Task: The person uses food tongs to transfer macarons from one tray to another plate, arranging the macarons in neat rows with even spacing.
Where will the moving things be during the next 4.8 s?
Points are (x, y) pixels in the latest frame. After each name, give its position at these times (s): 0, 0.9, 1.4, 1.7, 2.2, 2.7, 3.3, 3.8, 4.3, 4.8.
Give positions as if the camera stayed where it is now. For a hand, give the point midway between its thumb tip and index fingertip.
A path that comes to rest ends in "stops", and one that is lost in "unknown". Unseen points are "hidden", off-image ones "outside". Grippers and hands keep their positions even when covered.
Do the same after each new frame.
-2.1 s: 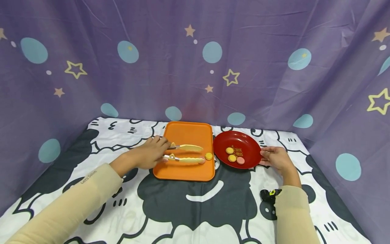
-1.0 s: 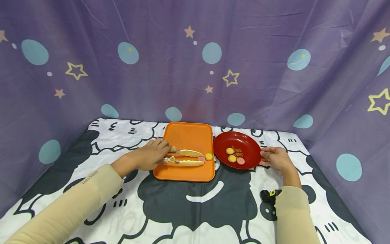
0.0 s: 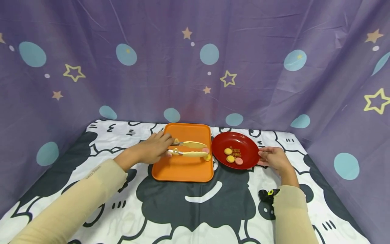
cream-tipped food tongs: (186, 149) (199, 139) (205, 139) (207, 139) (210, 139) (209, 139) (211, 138) (212, 138) (212, 138) (206, 132)
pink macaron: (205, 150) (217, 140) (222, 141) (225, 141) (227, 141) (225, 141) stops
left hand: (170, 149) (182, 139) (189, 140) (192, 140) (195, 139) (194, 139) (198, 136) (200, 135) (199, 135) (194, 131)

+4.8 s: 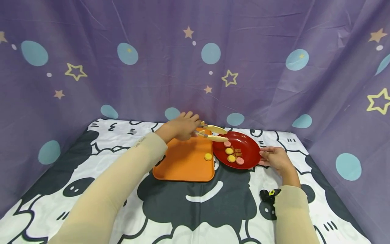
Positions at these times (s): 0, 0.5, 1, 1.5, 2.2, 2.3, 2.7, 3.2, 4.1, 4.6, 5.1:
cream-tipped food tongs: (207, 131) (201, 137) (192, 143) (188, 149) (187, 154) (187, 155) (188, 155) (189, 154) (188, 153) (192, 148) (201, 144)
yellow macaron: (208, 157) (208, 157) (208, 157) (208, 157) (208, 157) (208, 157) (208, 157) (208, 156) (208, 154) (212, 147) (220, 144)
left hand: (195, 130) (188, 135) (178, 142) (172, 149) (172, 155) (173, 155) (173, 156) (173, 156) (173, 155) (177, 149) (185, 146)

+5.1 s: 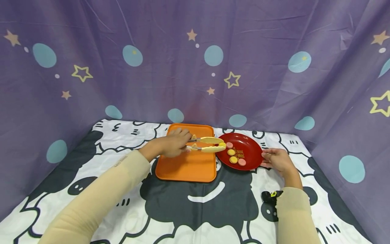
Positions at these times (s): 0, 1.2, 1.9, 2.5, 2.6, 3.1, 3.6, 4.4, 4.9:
cream-tipped food tongs: (203, 144) (221, 146) (224, 147) (222, 145) (222, 144) (212, 137) (188, 130) (158, 127) (150, 130)
yellow macaron: (222, 144) (239, 146) (239, 150) (240, 153) stops
left hand: (187, 146) (206, 148) (209, 146) (209, 145) (208, 143) (198, 140) (177, 133) (146, 134) (140, 136)

